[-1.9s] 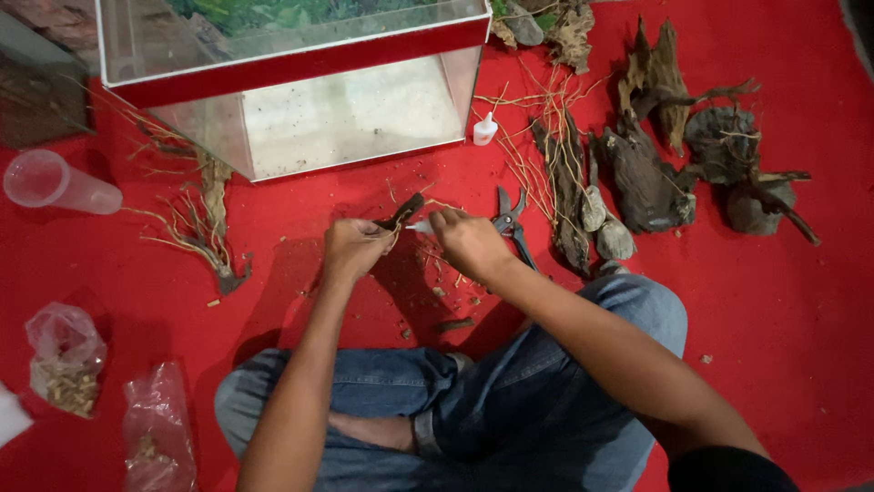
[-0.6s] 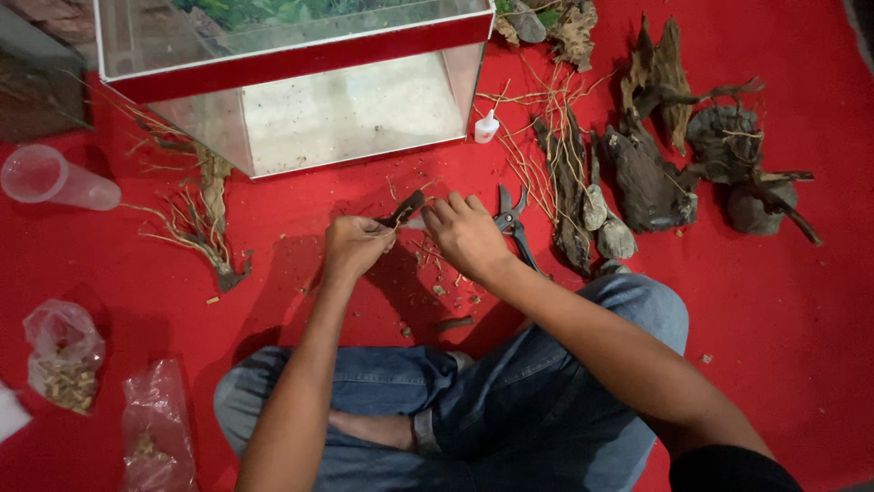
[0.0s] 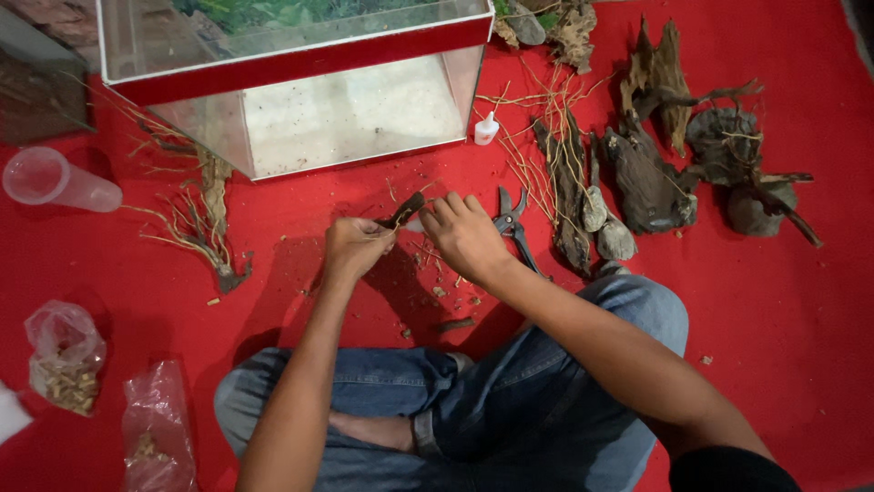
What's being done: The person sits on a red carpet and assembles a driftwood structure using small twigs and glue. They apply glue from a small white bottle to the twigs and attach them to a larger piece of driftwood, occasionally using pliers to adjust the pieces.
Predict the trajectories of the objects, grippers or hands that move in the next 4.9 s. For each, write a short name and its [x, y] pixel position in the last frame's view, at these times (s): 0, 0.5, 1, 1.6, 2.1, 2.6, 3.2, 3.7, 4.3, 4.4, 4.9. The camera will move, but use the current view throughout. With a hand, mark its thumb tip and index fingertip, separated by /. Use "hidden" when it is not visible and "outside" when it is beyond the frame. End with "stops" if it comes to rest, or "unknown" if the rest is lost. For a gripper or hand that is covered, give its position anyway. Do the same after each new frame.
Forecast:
small white glue bottle: [418, 224] [417, 224] [417, 225] [435, 219] [501, 161] [505, 155] [505, 156] [507, 155] stops
right hand: [427, 225]/[430, 220] [425, 226]/[429, 222] [426, 228]/[429, 220] [449, 233]/[440, 213] [491, 174]/[502, 151] [494, 167]/[508, 145] [494, 166]/[508, 144] stops

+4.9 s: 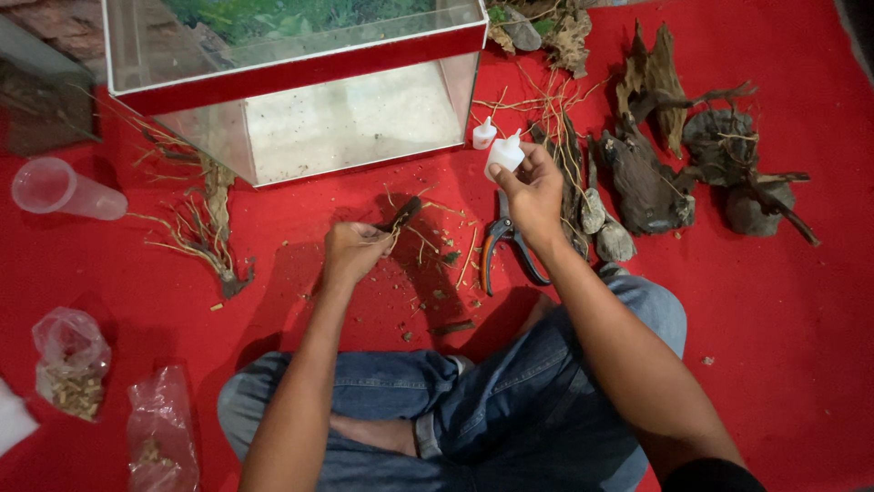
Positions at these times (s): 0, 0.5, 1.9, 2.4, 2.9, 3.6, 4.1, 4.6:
dark driftwood branch with stone base: [396, 221] [397, 221] [377, 234] [374, 232] [361, 230] [407, 249] [399, 266] [398, 276]
small white glue bottle: [505, 157] [507, 157] [462, 197] [462, 199] [459, 216] stops
left hand: [390, 240]/[387, 242] [387, 237]/[389, 241] [365, 263]/[345, 236] [359, 262]/[355, 251] [359, 278]/[362, 284] [397, 302]/[396, 300] [332, 312]/[326, 279] [382, 293]/[380, 288]
right hand: [492, 164]/[507, 146] [492, 164]/[508, 145] [454, 208]/[462, 185] [452, 215]/[461, 182] [486, 224]/[488, 173] [408, 270]/[406, 267] [404, 280]/[404, 269] [404, 287]/[402, 273]

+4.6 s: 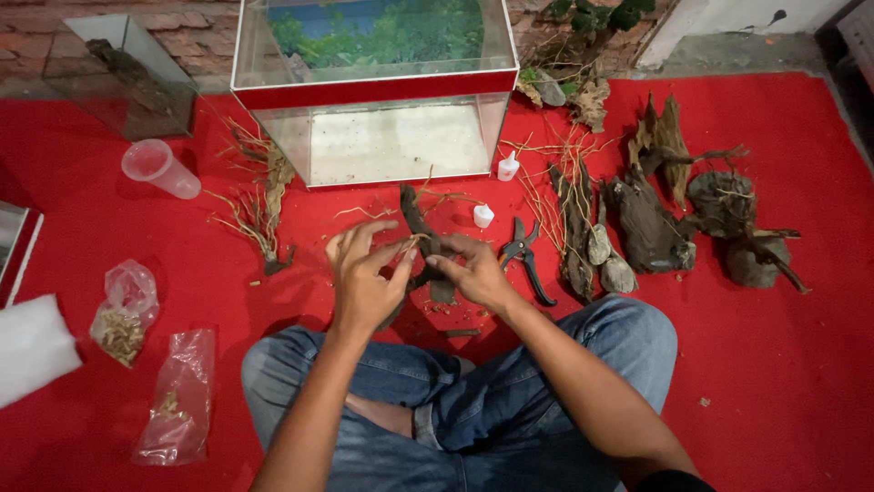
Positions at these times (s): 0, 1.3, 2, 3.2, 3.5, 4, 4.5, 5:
dark driftwood branch with stone base: [426, 246] [427, 246] [422, 235] [417, 248] [403, 257] [395, 267] [397, 264] [401, 264]
left hand: [413, 251]/[412, 246] [377, 272]/[375, 264] [367, 280]/[362, 269] [360, 277]/[369, 272] [386, 267]/[383, 256] [402, 283]/[397, 271] [390, 268]/[398, 258] [398, 270]/[405, 266]
right hand: [429, 262]/[428, 250] [434, 247]/[432, 242] [410, 251]/[419, 241] [422, 249]/[417, 241] [410, 261]/[402, 255] [408, 275]/[399, 247] [420, 272]/[397, 242] [409, 273]/[396, 247]

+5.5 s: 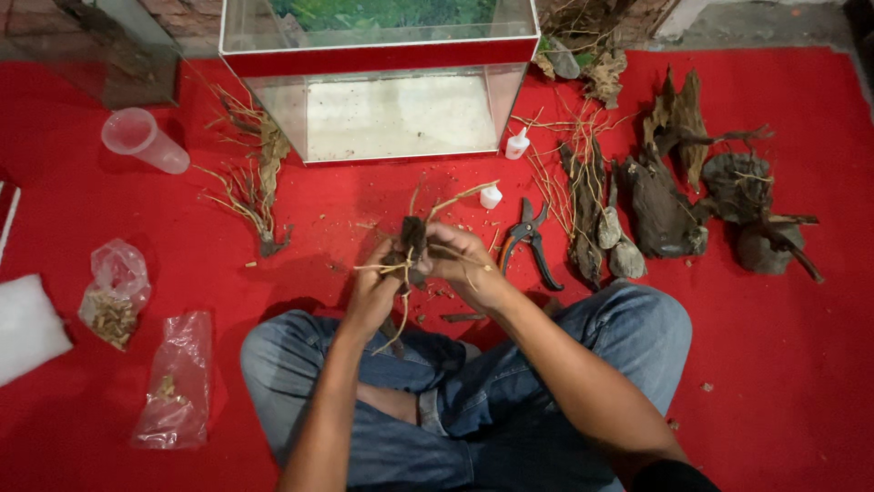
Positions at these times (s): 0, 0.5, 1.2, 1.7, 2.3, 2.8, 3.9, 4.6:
dark driftwood branch with stone base: [411, 250] [406, 247] [370, 225] [375, 224] [386, 240] [399, 236] [390, 243] [394, 244]
thin forked twig: [459, 257] [437, 258] [422, 258] [409, 259] [503, 181] [542, 159] [497, 175] [432, 216]
left hand: [408, 262]/[414, 245] [403, 247]/[419, 263] [367, 211]/[388, 240] [371, 224]/[389, 232] [401, 242]/[395, 231] [419, 245]/[408, 229] [382, 275]/[365, 228] [452, 232]/[449, 227]
right hand: [418, 268]/[409, 237] [407, 250]/[402, 227] [408, 264]/[405, 254] [408, 264]/[406, 262] [520, 189]/[523, 179] [557, 173]/[566, 165] [516, 189]/[528, 184] [457, 236]/[462, 227]

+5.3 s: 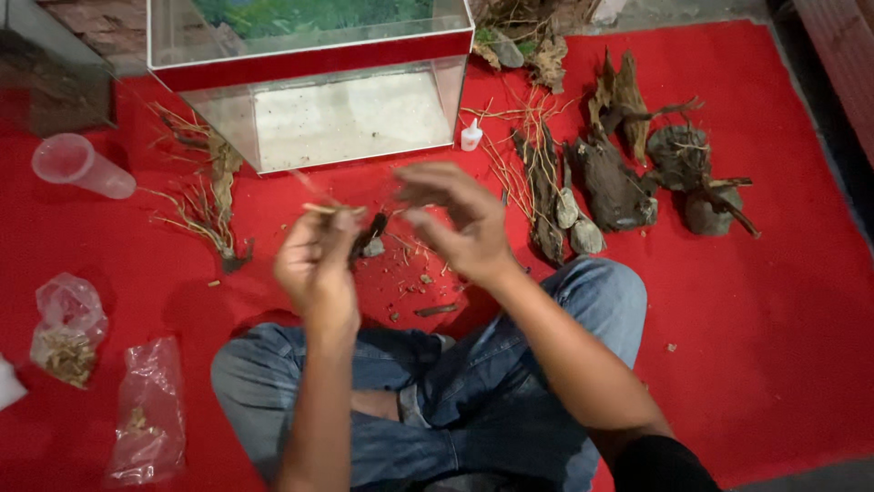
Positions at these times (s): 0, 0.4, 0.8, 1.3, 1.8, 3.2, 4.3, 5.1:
thin forked twig: [328, 206] [287, 289] [281, 321] [283, 314] [287, 310] [321, 286] [384, 226] [387, 225]
left hand: [350, 214]/[348, 207] [306, 301]/[304, 301] [283, 344]/[282, 336] [291, 335]/[293, 329] [294, 332]/[299, 328] [321, 308]/[325, 301] [381, 256]/[376, 245] [394, 253]/[388, 244]
right hand: [401, 214]/[403, 177] [436, 245]/[437, 238] [416, 252]/[417, 249] [416, 244]/[422, 244] [425, 248]/[421, 245] [470, 156]/[465, 147] [396, 244]/[390, 243] [398, 234]/[392, 238]

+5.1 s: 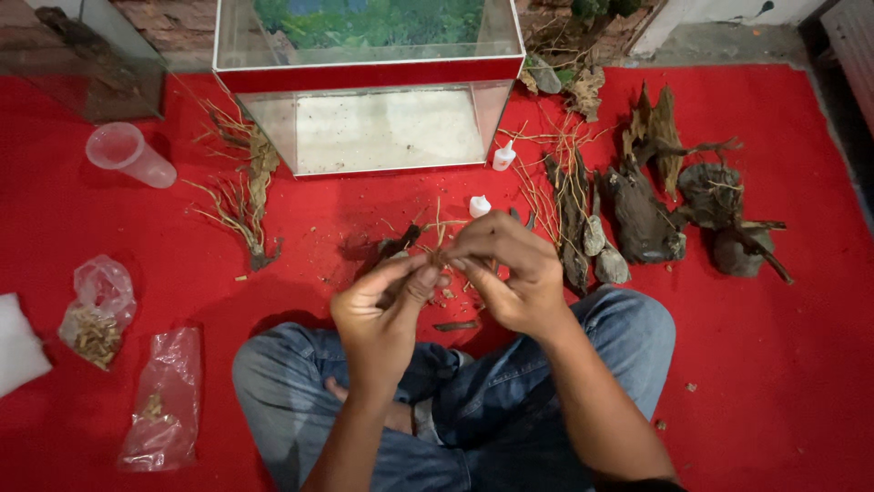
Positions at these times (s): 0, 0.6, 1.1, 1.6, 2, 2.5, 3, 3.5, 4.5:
thin forked twig: [438, 243] [439, 249] [415, 251] [359, 275] [357, 279] [347, 283] [376, 267] [410, 201] [388, 190]
left hand: [441, 270]/[434, 261] [436, 271]/[435, 260] [407, 271]/[416, 260] [351, 300]/[353, 282] [346, 304]/[351, 285] [339, 308]/[342, 291] [371, 294]/[372, 277] [408, 238]/[404, 213] [395, 228]/[389, 205]
right hand: [451, 254]/[446, 257] [450, 257]/[441, 252] [455, 271]/[454, 262] [474, 287]/[480, 288] [437, 312]/[440, 305] [442, 289]/[437, 292] [506, 208]/[504, 202] [449, 208]/[450, 200] [417, 202]/[417, 198]

